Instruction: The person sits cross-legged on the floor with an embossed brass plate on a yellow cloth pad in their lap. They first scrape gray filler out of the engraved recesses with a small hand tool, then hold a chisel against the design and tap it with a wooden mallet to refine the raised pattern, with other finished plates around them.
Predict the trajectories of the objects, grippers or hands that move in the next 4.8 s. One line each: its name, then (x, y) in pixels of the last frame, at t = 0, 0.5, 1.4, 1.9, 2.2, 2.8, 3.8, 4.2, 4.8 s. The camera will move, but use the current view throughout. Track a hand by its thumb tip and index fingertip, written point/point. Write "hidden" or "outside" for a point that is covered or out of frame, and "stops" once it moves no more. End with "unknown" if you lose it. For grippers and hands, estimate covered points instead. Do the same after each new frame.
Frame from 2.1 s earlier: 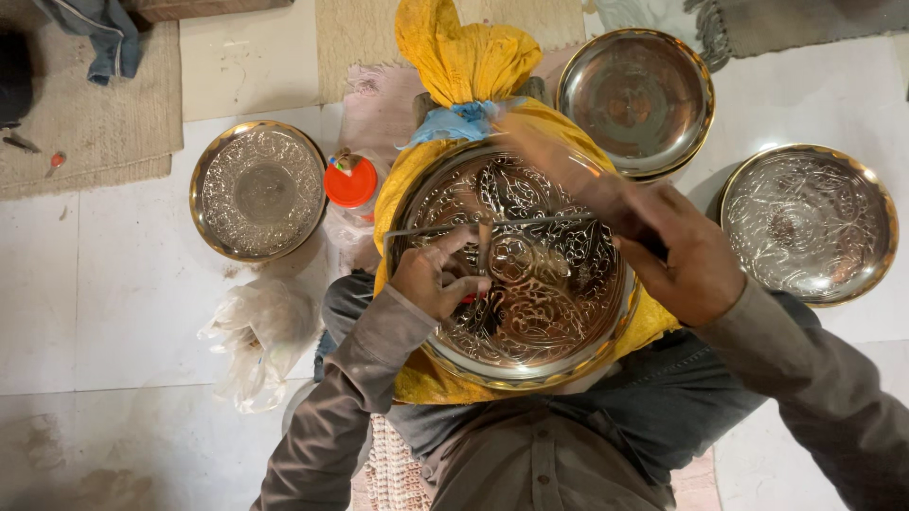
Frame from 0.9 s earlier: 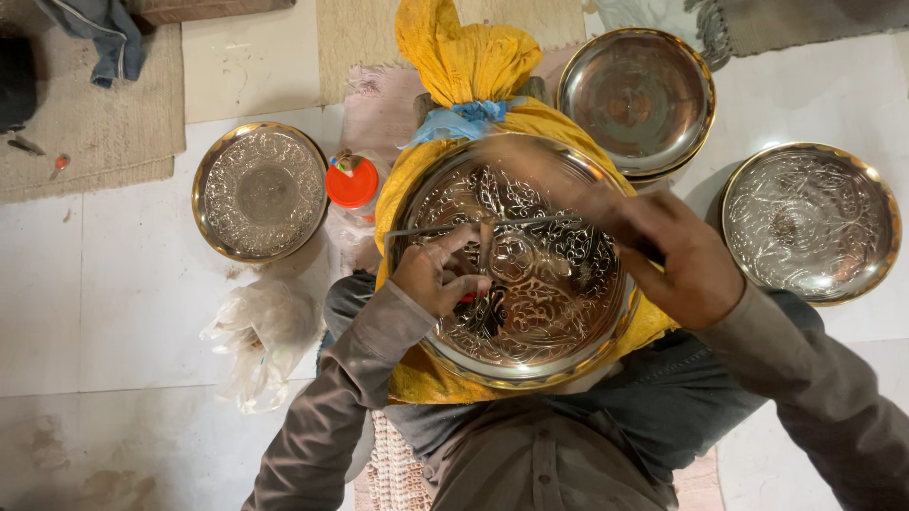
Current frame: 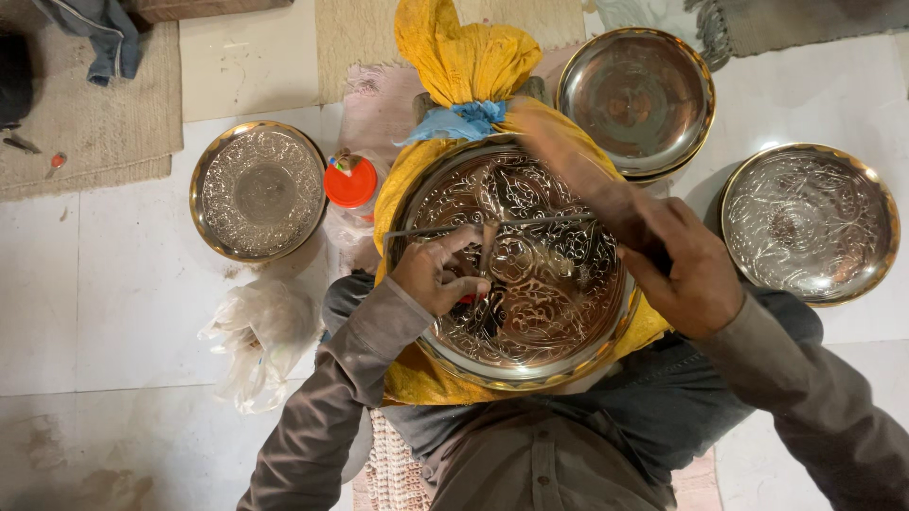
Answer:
wooden mallet: (594, 185) (590, 211) (600, 196) (615, 183) (572, 228) (591, 208) (607, 201) (581, 234) (618, 204)
right hand: (628, 254)/(611, 206) (627, 262)/(608, 203) (626, 267)/(627, 204) (636, 268)/(641, 210) (630, 275)/(622, 212) (634, 273)/(634, 211) (629, 276)/(632, 218) (640, 279)/(636, 223) (637, 282)/(630, 230)

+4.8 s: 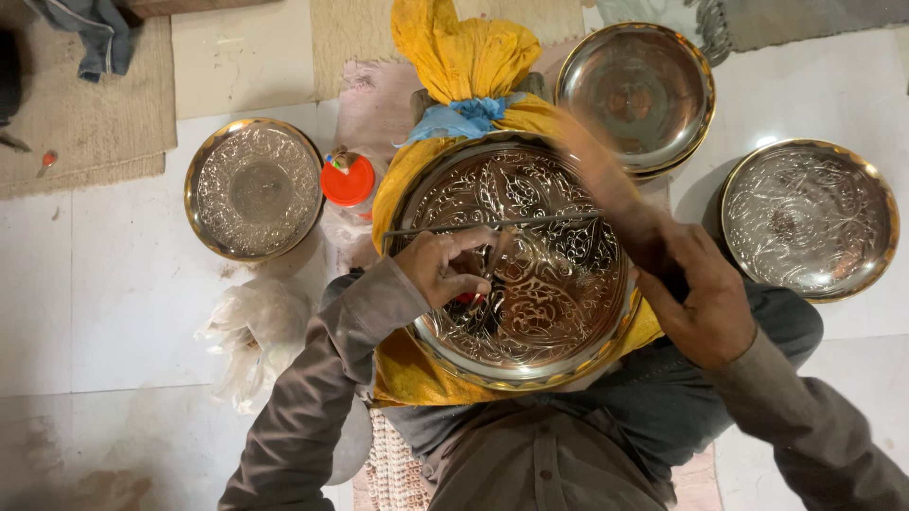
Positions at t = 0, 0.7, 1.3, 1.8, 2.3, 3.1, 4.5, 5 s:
wooden mallet: (619, 202) (639, 188) (606, 226) (585, 248) (600, 295) (645, 246) (638, 240) (609, 252)
small chisel: (498, 254) (498, 255) (499, 256) (499, 254) (510, 268) stops
left hand: (487, 290)/(504, 247) (490, 290)/(509, 240) (492, 291)/(501, 238) (489, 290)/(505, 241) (506, 307)/(527, 262) (502, 299)/(528, 244) stops
right hand: (638, 280)/(632, 228) (639, 279)/(650, 219) (657, 291)/(654, 226) (647, 303)/(624, 245) (660, 341)/(644, 286) (676, 320)/(676, 260) (659, 306)/(659, 252) (660, 305)/(665, 249)

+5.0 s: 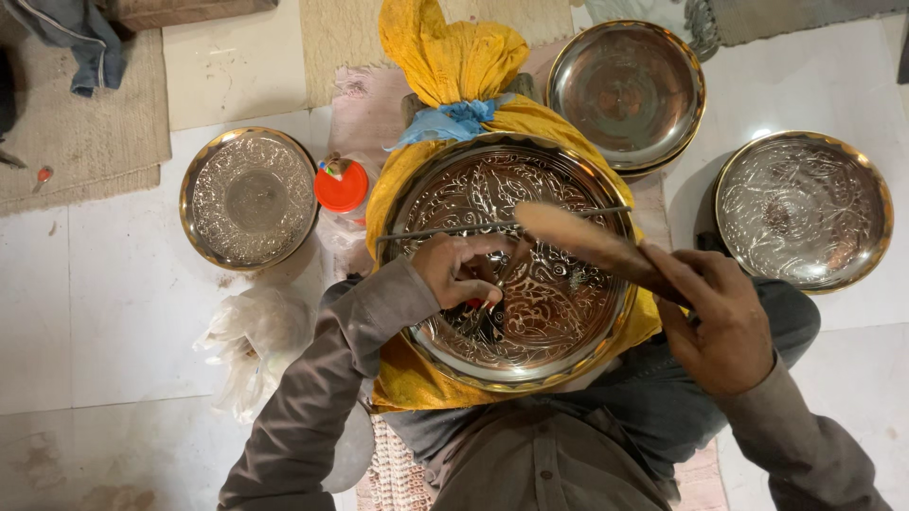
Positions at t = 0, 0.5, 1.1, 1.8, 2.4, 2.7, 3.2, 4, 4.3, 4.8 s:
wooden mallet: (604, 250) (620, 242) (597, 251) (596, 246) (625, 225) (589, 242) (588, 238) (616, 215) (590, 261) (604, 285)
left hand: (500, 299)/(522, 247) (498, 300)/(519, 246) (497, 298)/(513, 245) (500, 294)/(512, 240) (497, 296)/(514, 242) (497, 294)/(513, 242) (496, 289)/(505, 232) (496, 290)/(518, 238) (497, 290)/(513, 235) (499, 308)/(514, 263)
right hand: (657, 301)/(660, 245) (653, 297)/(663, 238) (654, 302)/(650, 243) (655, 297)/(653, 241) (653, 293)/(652, 243) (652, 291)/(647, 233) (650, 287)/(637, 234) (640, 280)/(652, 218) (650, 316)/(633, 255) (667, 336)/(652, 279)

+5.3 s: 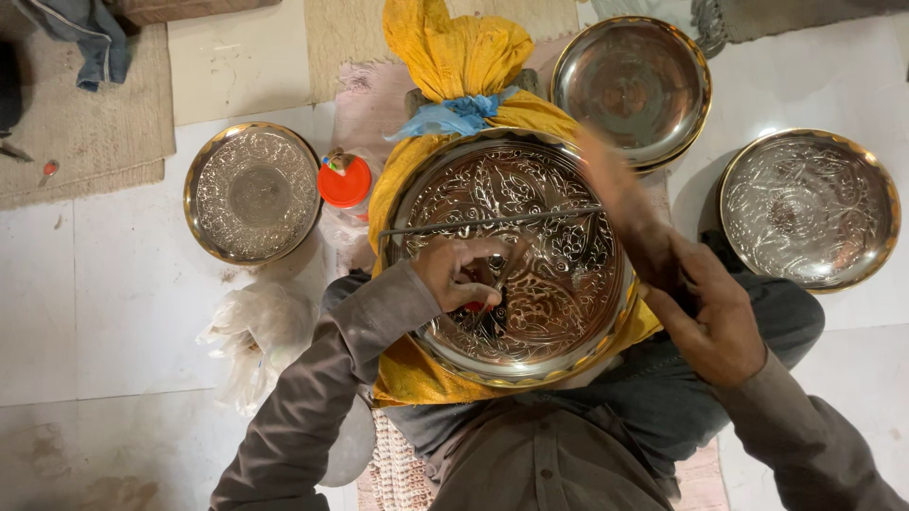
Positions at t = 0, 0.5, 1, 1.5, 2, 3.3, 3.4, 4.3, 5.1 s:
wooden mallet: (635, 220) (643, 215) (634, 229) (647, 214) (601, 256) (595, 246) (653, 217) (621, 271) (635, 254)
left hand: (496, 302)/(509, 249) (497, 303)/(510, 254) (497, 304)/(510, 250) (497, 302)/(512, 256) (496, 304)/(511, 250) (498, 301)/(511, 251) (493, 300)/(513, 253) (496, 316)/(513, 270) (494, 316)/(510, 267)
right hand: (652, 294)/(659, 232) (655, 295)/(651, 249) (653, 298)/(645, 241) (658, 296)/(659, 244) (654, 298)/(651, 244) (656, 296)/(652, 242) (653, 294)/(659, 243) (662, 330)/(665, 270) (651, 324)/(662, 261)

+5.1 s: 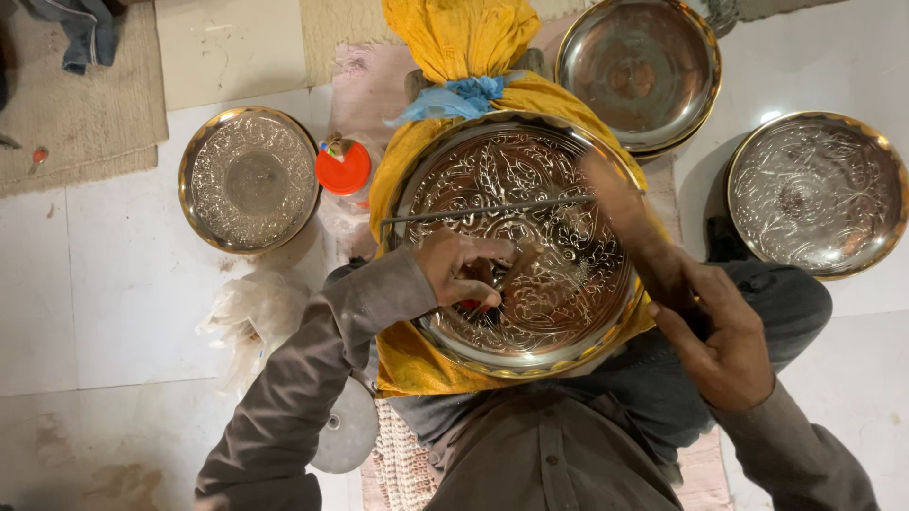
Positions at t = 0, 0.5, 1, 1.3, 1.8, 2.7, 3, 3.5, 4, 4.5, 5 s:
wooden mallet: (642, 241) (654, 235) (632, 247) (605, 258) (607, 256) (641, 243) (604, 257) (657, 222) (594, 251) (601, 256) (588, 285)
small chisel: (518, 270) (520, 269) (519, 269) (520, 268) (519, 268) (519, 267) (519, 267) (519, 267) (522, 266) (520, 267) (458, 226)
left hand: (497, 305)/(513, 254) (494, 306)/(511, 256) (497, 306)/(515, 255) (494, 303)/(513, 255) (495, 304)/(512, 253) (495, 300)/(518, 250) (494, 303)/(513, 258) (493, 299)/(509, 251) (494, 302)/(513, 252) (493, 301)/(510, 255) (473, 264)/(469, 224)
right hand: (657, 313)/(670, 249) (659, 315)/(660, 257) (655, 312)/(653, 255) (658, 314)/(652, 255) (658, 311)/(663, 258) (650, 316)/(652, 256) (653, 312)/(657, 262) (658, 302)/(682, 243) (645, 306)/(641, 251) (656, 312)/(660, 259) (651, 333)/(632, 277)

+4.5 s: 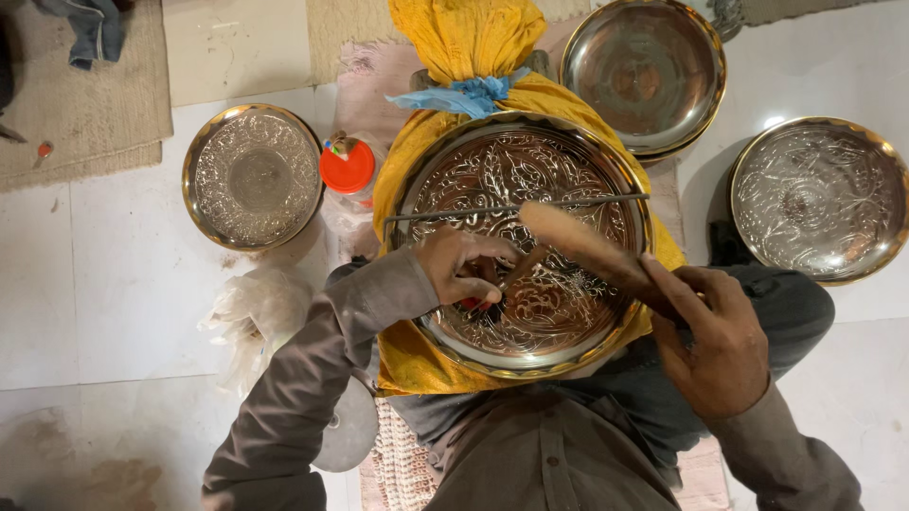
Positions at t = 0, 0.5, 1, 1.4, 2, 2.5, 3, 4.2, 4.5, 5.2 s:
wooden mallet: (604, 258) (590, 287) (595, 267) (654, 204) (642, 200) (628, 231) (605, 249) (613, 251) (595, 264) (593, 265)
small chisel: (523, 268) (461, 226) (514, 262) (505, 257) (509, 254) (511, 256) (515, 261) (520, 260) (481, 212) (478, 239)
left hand: (495, 301)/(512, 256) (476, 265)/(472, 224) (498, 296)/(515, 253) (498, 290)/(512, 246) (499, 290)/(507, 240) (492, 291)/(505, 251) (495, 293)/(509, 241) (496, 292)/(519, 242) (487, 254)/(489, 201) (490, 272)/(483, 236)
right hand: (658, 315)/(663, 262) (653, 337)/(635, 280) (651, 325)/(640, 268) (661, 289)/(681, 217) (651, 285)/(654, 232) (656, 292)/(649, 233) (663, 297)/(665, 244) (668, 308)/(660, 257) (661, 324)/(643, 267) (669, 307)/(643, 252)

